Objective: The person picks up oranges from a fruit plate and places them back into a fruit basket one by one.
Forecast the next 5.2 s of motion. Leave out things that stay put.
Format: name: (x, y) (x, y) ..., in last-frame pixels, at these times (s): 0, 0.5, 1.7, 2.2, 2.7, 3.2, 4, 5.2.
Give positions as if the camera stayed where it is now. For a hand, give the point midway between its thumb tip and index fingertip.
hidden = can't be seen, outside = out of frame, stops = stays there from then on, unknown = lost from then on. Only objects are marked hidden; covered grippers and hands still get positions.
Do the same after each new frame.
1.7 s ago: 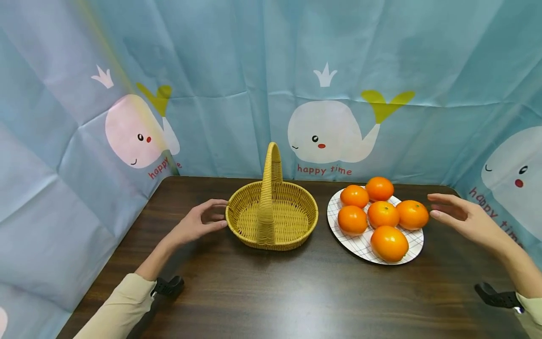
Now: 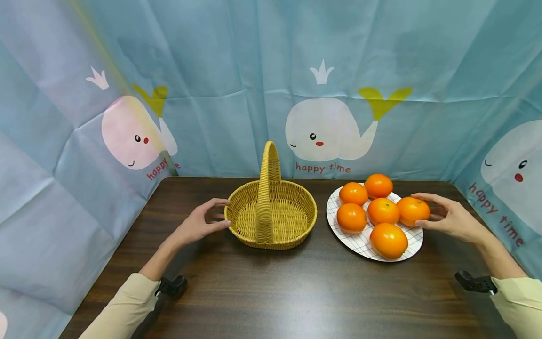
orange: (412, 212) (422, 200) (378, 188) (361, 189) (343, 190) (329, 194) (305, 205) (273, 204)
right hand: (413, 211) (423, 201) (380, 187) (363, 188) (345, 190) (329, 192) (303, 204) (359, 191)

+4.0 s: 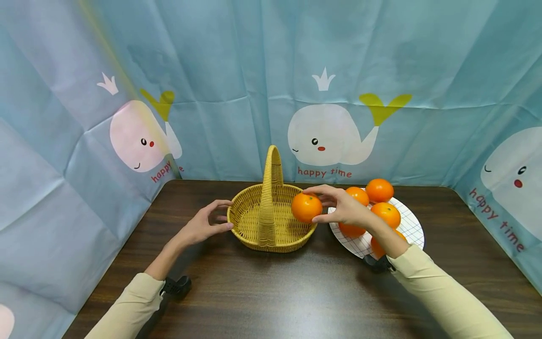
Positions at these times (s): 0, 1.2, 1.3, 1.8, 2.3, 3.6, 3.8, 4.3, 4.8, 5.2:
orange: (307, 207) (279, 206) stops
orange: (387, 245) (387, 245) (387, 245) (387, 245) (387, 245) (387, 245) (388, 244) (390, 243) (392, 229) (385, 220)
right hand: (305, 207) (360, 195) (365, 196) (390, 206) (406, 213) (396, 243) (390, 245) (393, 244) (396, 231) (388, 223)

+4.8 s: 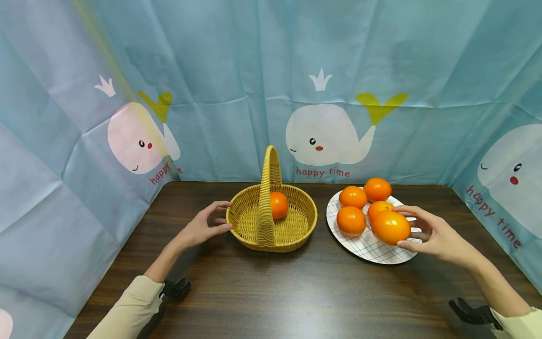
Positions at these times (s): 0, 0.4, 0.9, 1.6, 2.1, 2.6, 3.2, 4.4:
orange: (390, 227) (383, 219) (369, 209) (349, 202) (333, 200) (317, 203) (300, 212) (252, 205)
right hand: (394, 229) (386, 221) (372, 212) (350, 204) (335, 201) (318, 205) (300, 213) (345, 201)

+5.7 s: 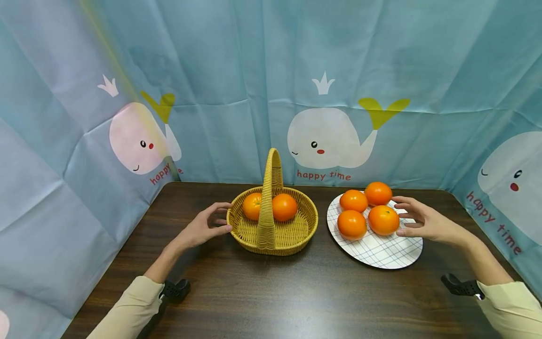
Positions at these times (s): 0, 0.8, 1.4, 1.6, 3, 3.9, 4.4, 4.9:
orange: (384, 220) (383, 220) (382, 222) (382, 221) (391, 207) (365, 193) (347, 193) (335, 196)
right hand: (393, 216) (384, 220) (382, 222) (381, 223) (392, 209) (367, 196) (349, 195) (336, 198)

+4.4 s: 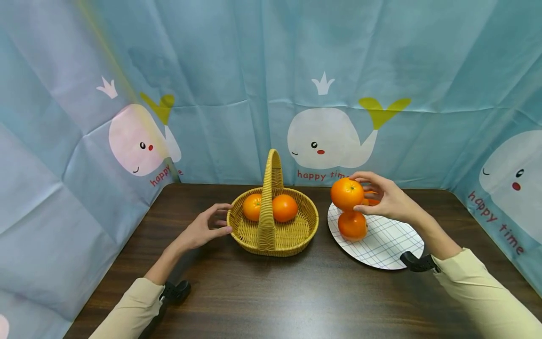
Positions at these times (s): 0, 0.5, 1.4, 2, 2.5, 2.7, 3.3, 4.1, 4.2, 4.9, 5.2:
orange: (347, 194) (335, 197) (313, 210) (291, 231) (254, 231) stops
right hand: (350, 195) (337, 199) (312, 210) (298, 219) (325, 211) (336, 209) (363, 212) (359, 223) (357, 225) (352, 228) (353, 228)

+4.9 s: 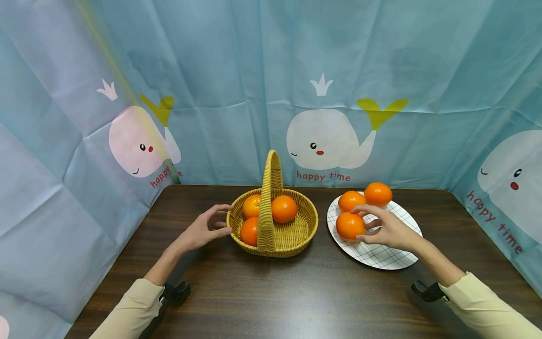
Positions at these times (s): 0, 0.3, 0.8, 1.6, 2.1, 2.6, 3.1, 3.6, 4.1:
orange: (351, 226) (351, 226) (355, 224) (349, 210) (340, 209) (329, 207) (315, 208) (306, 213) (296, 225)
right hand: (352, 228) (352, 228) (358, 227) (354, 214) (344, 212) (333, 209) (318, 210) (308, 214) (304, 221)

